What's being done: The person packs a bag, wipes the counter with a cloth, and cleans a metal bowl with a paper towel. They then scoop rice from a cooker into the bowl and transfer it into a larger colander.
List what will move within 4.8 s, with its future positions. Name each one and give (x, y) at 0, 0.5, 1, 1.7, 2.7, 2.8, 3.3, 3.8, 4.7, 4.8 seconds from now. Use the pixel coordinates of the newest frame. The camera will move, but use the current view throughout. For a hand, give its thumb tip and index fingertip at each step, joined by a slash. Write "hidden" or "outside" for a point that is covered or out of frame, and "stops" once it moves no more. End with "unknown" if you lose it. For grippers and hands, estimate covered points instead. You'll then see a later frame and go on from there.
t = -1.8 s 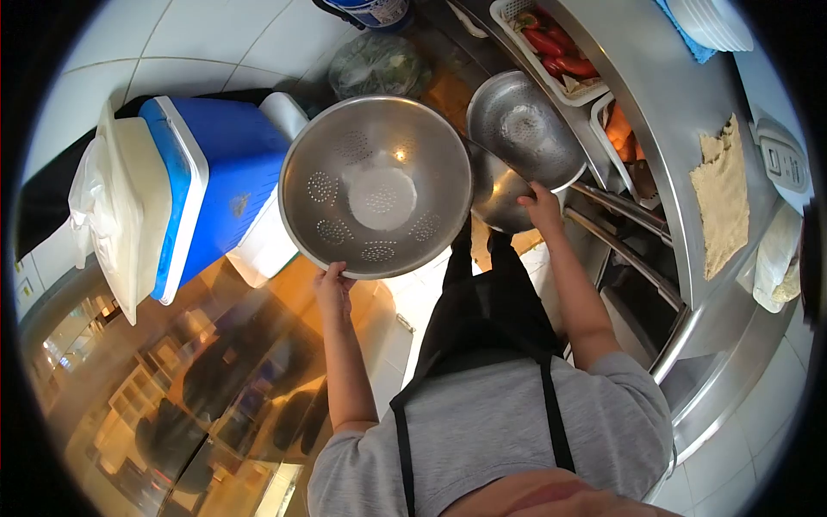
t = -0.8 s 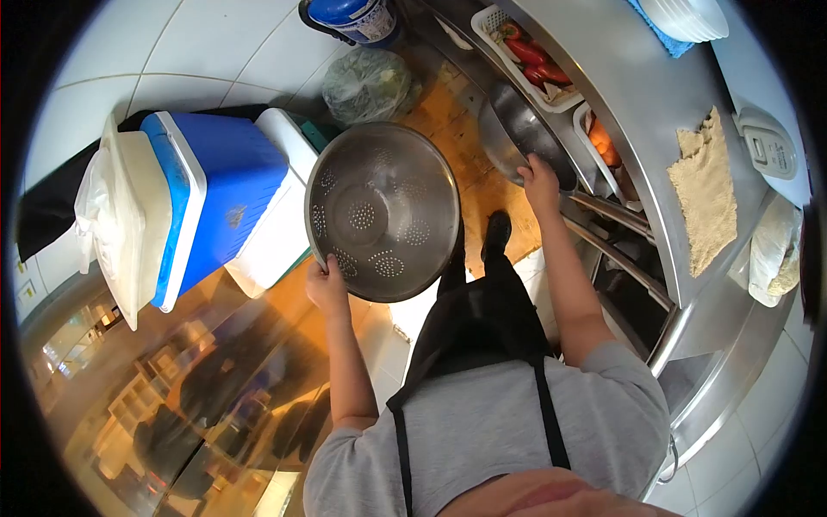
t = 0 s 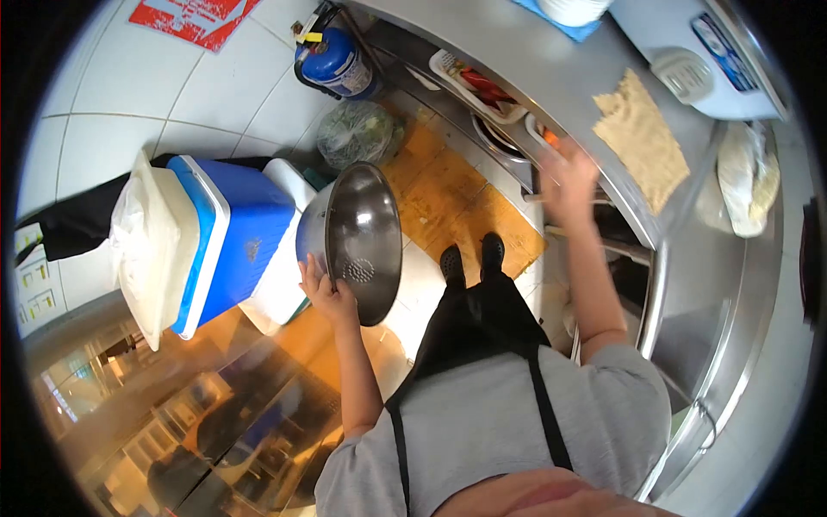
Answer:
large perforated steel colander: (351, 243) (256, 267) (228, 293) (773, 369) (782, 335) (787, 341) (787, 380) (769, 328) (779, 333) (784, 346)
beige cloth: (640, 140) (642, 142) (665, 173) (737, 184) (679, 197) (698, 249) (796, 184) (677, 160) (789, 229) (789, 193)
left hand: (335, 281)/(336, 272) (260, 288)/(266, 292) (200, 267)/(177, 242) (721, 227)/(743, 197) (726, 224)/(723, 177) (739, 233)/(728, 176) (712, 299)/(754, 255) (679, 230)/(698, 179) (731, 193)/(746, 160) (748, 204)/(763, 170)
right hand: (547, 165)/(544, 152) (620, 126)/(634, 111) (706, 174)/(680, 126) (723, 175)/(735, 147) (672, 189)/(669, 157) (743, 201)/(712, 142) unknown

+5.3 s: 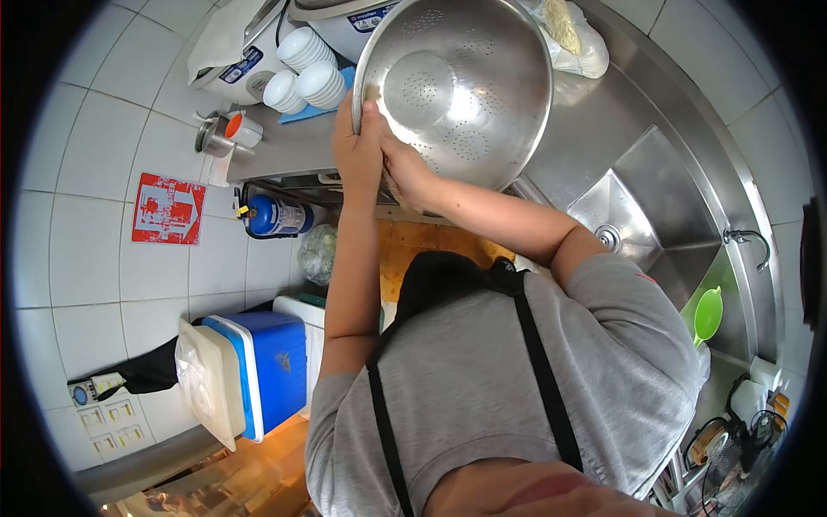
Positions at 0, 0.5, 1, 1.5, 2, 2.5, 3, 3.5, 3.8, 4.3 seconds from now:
large perforated steel colander: (452, 90) (461, 105) (453, 105) (469, 96) (582, 128) (561, 114) (557, 104) stops
beige cloth: (385, 142) (456, 59) (480, 207) (591, 75) (694, 148) (621, 74) (523, 47) (414, 125) stops
left hand: (375, 111)/(365, 88) (367, 141)/(361, 109) (363, 147)/(352, 127) (386, 126)/(372, 107) (508, 119)/(499, 111) (472, 94)/(471, 97) (341, 134)/(348, 128) (295, 119)/(297, 112) (271, 155)/(273, 149) (218, 182)/(222, 178)
right hand: (382, 140)/(369, 120) (476, 70)/(460, 45) (495, 213)/(475, 199) (603, 85)/(589, 75) (699, 158)/(695, 145) (652, 72)/(639, 57) (523, 19)/(520, 17) (351, 4)/outside outside outside

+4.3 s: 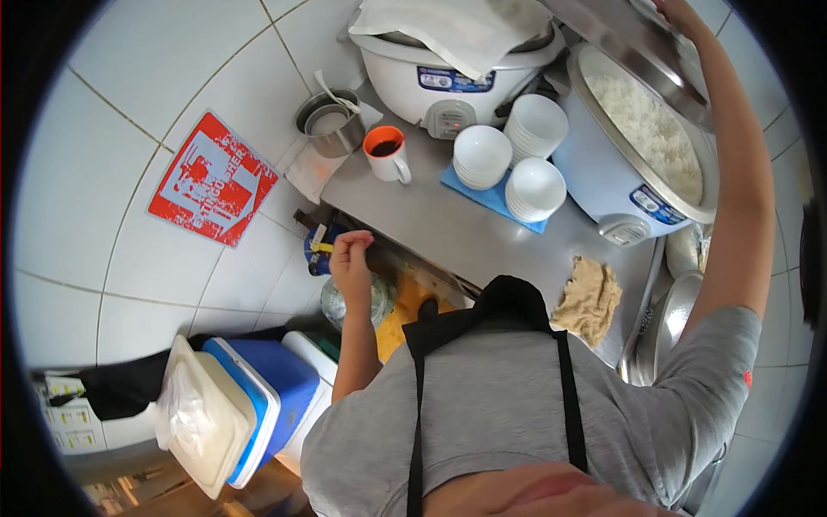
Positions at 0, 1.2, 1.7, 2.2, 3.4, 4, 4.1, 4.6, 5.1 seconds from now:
steel rice cooker lid: (640, 54) (431, 1) outside outside hidden hidden hidden hidden hidden
left hand: (356, 239)/(365, 237) (367, 166)/(374, 165) (552, 271)/(557, 284) outside outside outside outside outside outside
right hand: outside outside (628, 345)/(640, 328) outside outside outside outside outside unknown

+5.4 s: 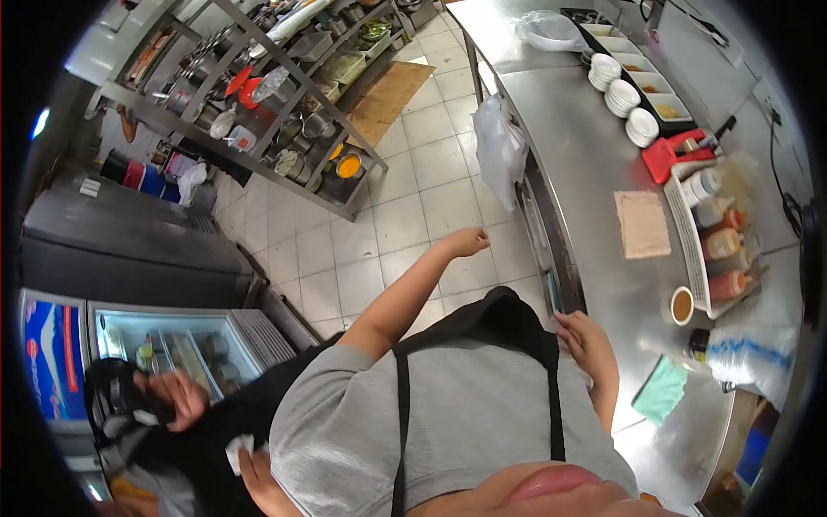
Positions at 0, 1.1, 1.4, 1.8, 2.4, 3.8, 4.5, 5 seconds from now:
small steel bowl: hidden hidden hidden (216, 79) (216, 79) (212, 78) (218, 51) (282, 55)
small steel bowl: hidden hidden hidden (213, 78) (213, 78) (204, 61) (217, 41) hidden
left hand: (489, 246)/(485, 241) (372, 123)/(373, 132) (357, 63)/(360, 69) (300, 46)/(303, 48) (276, 44)/(278, 45) (223, 63)/(221, 66) (227, 35)/(226, 35) (301, 30)/(293, 30)
right hand: (563, 334)/(562, 318) (417, 75)/(423, 79) (407, 37)/(414, 39) (336, 13)/(337, 14) (245, 35)/(246, 37) (203, 66)/(202, 70) (219, 40)/(221, 50) (275, 38)/(267, 47)

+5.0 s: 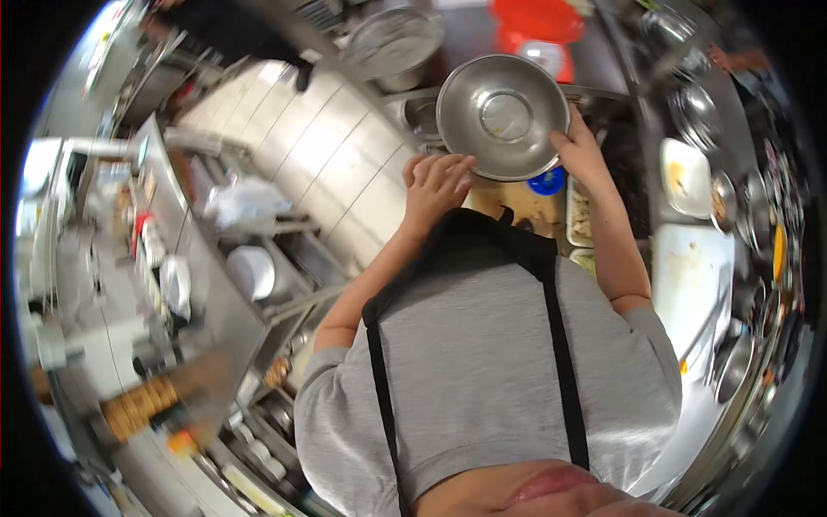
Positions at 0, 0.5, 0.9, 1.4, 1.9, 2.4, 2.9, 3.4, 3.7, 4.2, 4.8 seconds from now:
small steel bowl: (504, 118) (264, 176) (235, 111) (208, 108) (185, 98) (171, 86) (142, 113) (140, 127) (145, 122) (148, 115) (151, 116)
left hand: (462, 181)/(465, 161) (254, 291)/(244, 292) (209, 232)/(209, 236) (181, 166)/(182, 177) (141, 142)/(149, 148) (113, 154)/(113, 156) (52, 250)/(51, 255) unknown
right hand: (552, 132)/(555, 103) (264, 166)/(258, 151) (231, 100)/(228, 94) (204, 88)/(201, 85) (180, 85)/(181, 80) (166, 79)/(167, 77) (141, 101)/(142, 100) (137, 117)/(139, 114) (141, 112)/(142, 109) stops

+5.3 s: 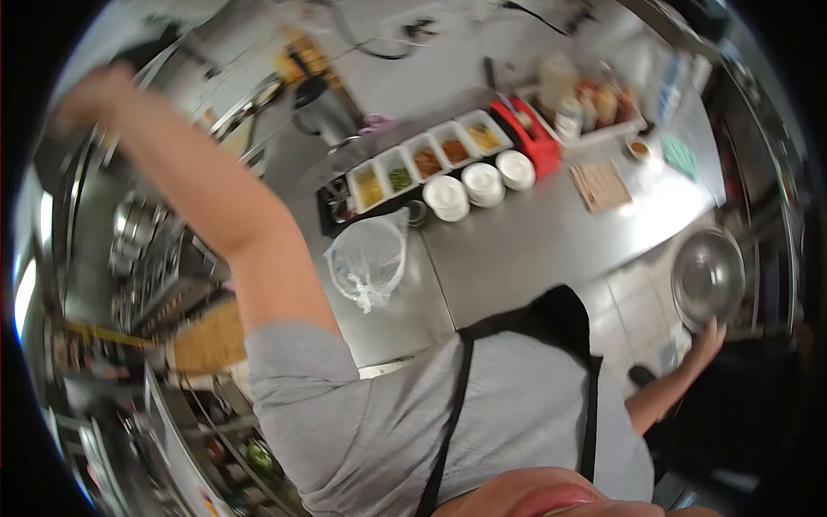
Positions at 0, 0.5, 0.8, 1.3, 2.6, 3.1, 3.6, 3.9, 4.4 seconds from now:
small steel bowl: (708, 280) (689, 266) (732, 276) (748, 246) (770, 179) (763, 135) (764, 128) (766, 123) (780, 141)
white paper towel: hidden (666, 238) (709, 265) (739, 254) (765, 177) (755, 122) (753, 116) (761, 107) (781, 131)
left hand: (102, 45)/(106, 42) (674, 274)/(687, 262) (712, 306)/(719, 289) (743, 278)/(743, 273) (772, 191)/(769, 190) (757, 125)/(757, 129) (748, 106)/(753, 111) (760, 105)/(764, 111) unknown
right hand: (711, 316)/(716, 305) (709, 298)/(715, 280) (747, 305)/(753, 292) (766, 261)/(766, 251) (781, 180)/(778, 175) (772, 147)/(770, 145) (768, 134)/(767, 134) (770, 130)/(769, 129) (784, 150)/(785, 151)

